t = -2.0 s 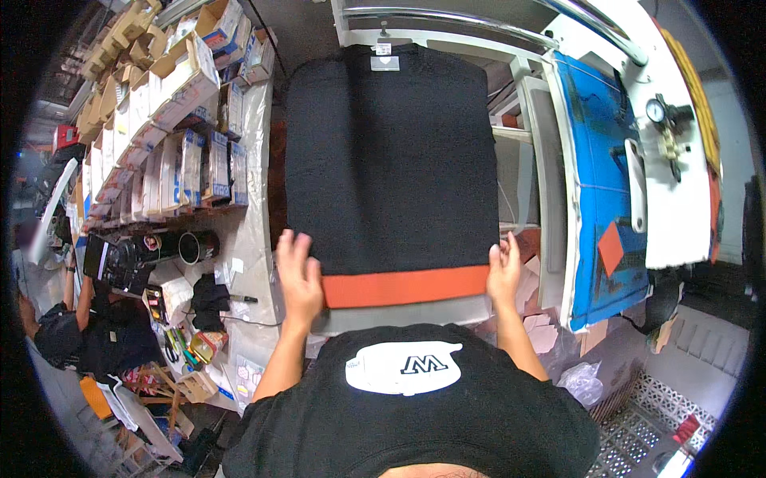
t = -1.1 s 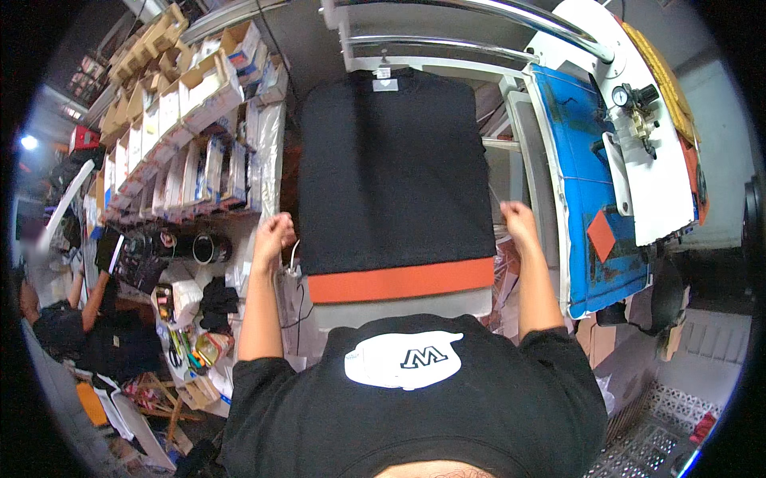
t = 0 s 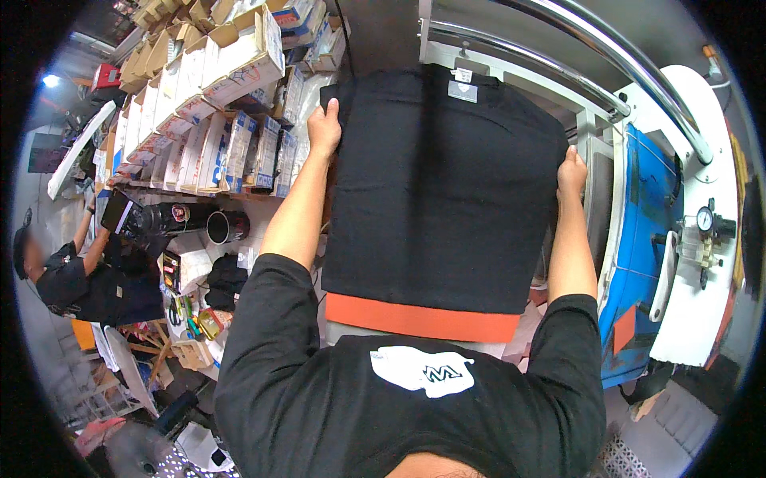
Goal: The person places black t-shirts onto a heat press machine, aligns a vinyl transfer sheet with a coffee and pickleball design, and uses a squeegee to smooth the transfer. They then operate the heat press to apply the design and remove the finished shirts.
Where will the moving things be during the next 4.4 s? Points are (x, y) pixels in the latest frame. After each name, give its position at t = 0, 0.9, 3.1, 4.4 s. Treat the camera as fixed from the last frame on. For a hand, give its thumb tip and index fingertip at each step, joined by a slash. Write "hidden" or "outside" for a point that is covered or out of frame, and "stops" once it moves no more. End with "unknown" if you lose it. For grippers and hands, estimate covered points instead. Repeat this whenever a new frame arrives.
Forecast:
black t-shirt: (437, 191) (444, 197) (449, 237) (449, 237)
pickleball paddle transfer sheet: hidden hidden (340, 250) (435, 211)
left hand: (334, 99)/(335, 112) (403, 101)/(398, 88) (383, 269)/(378, 259) (442, 255)/(447, 221)
right hand: (572, 145)/(563, 153) (491, 123)/(503, 112) unknown

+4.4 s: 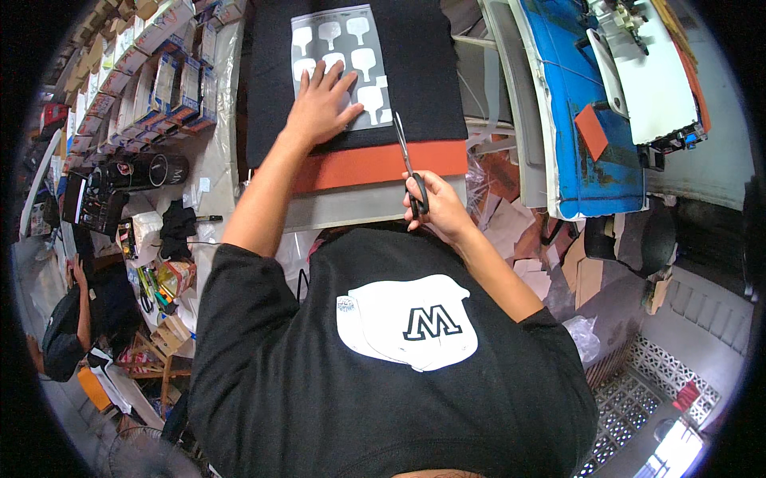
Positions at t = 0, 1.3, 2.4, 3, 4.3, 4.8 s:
pickleball paddle transfer sheet: (340, 66) (342, 78) (339, 88) (338, 95) (308, 100) (309, 104)
black-handled scissors: (409, 171) (397, 151) (400, 139) (406, 136) (387, 163) (386, 149)
left hand: (361, 106)/(355, 72) (380, 134)/(383, 126) (380, 139)/(384, 132) (378, 153)/(386, 142) (366, 124)/(368, 118) (368, 126)/(369, 122)
right hand: (408, 179)/(403, 178) (387, 148)/(387, 155) (395, 130)/(388, 132) (397, 112)/(391, 116) (380, 168)/(380, 169) (377, 153)/(379, 157)

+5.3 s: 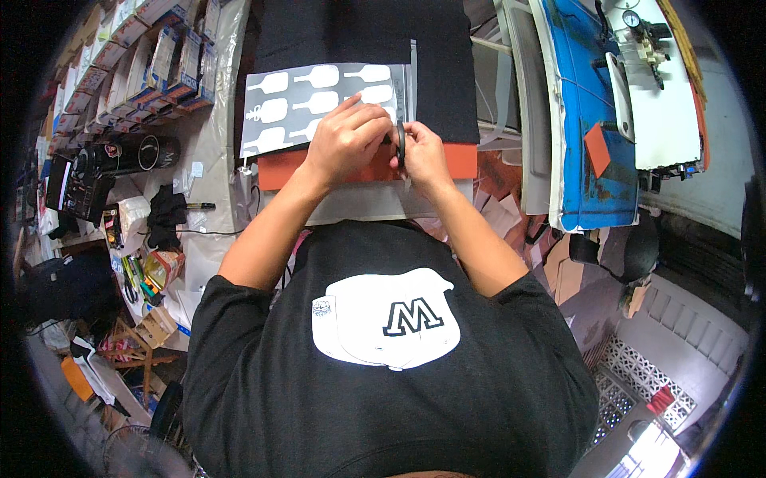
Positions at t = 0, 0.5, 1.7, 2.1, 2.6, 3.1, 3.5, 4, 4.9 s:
pickleball paddle transfer sheet: (323, 104) (318, 69) (329, 90) (330, 95) (331, 106) (328, 123) (284, 89) (342, 53) (366, 41)
black-handled scissors: (401, 131) (421, 141) (387, 161) (387, 150) (392, 137) (391, 116) (489, 188) (637, 221) hidden
long thin film strip: (414, 90) (414, 90) (414, 90) (414, 90) (414, 90) (414, 90) (475, 162) stops
short wide film strip with writing: hidden (397, 90) (397, 90) (397, 90) (397, 90) (397, 90) (509, 154) (652, 196) hidden
left hand: (385, 130)/(386, 123) (348, 111)/(329, 85) (355, 142)/(362, 133) (354, 147)/(366, 136) (356, 155)/(365, 148) (337, 169)/(344, 159) outside (319, 51)/(319, 32) (348, 91)/(343, 63)
right hand: (391, 126)/(390, 133) (416, 151)/(414, 154) (377, 164)/(378, 166) (378, 153)/(378, 155) (389, 133)/(382, 137) (385, 115)/(382, 116) (477, 199)/(479, 191) (625, 228)/(640, 210) (510, 135)/(509, 109)

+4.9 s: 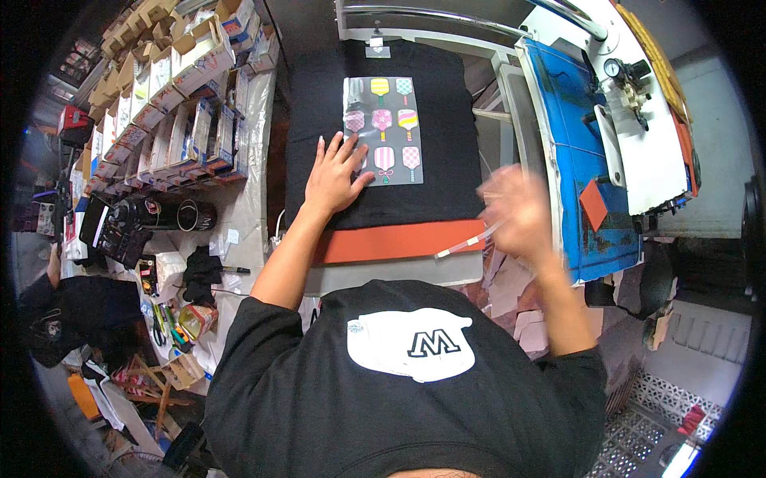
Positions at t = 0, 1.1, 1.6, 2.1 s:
left hand: (369, 175)/(363, 149) (357, 177)/(360, 160) (358, 174)/(359, 155) (349, 172)/(357, 154)
right hand: (511, 208)/(508, 185) (415, 177)/(421, 155) stops

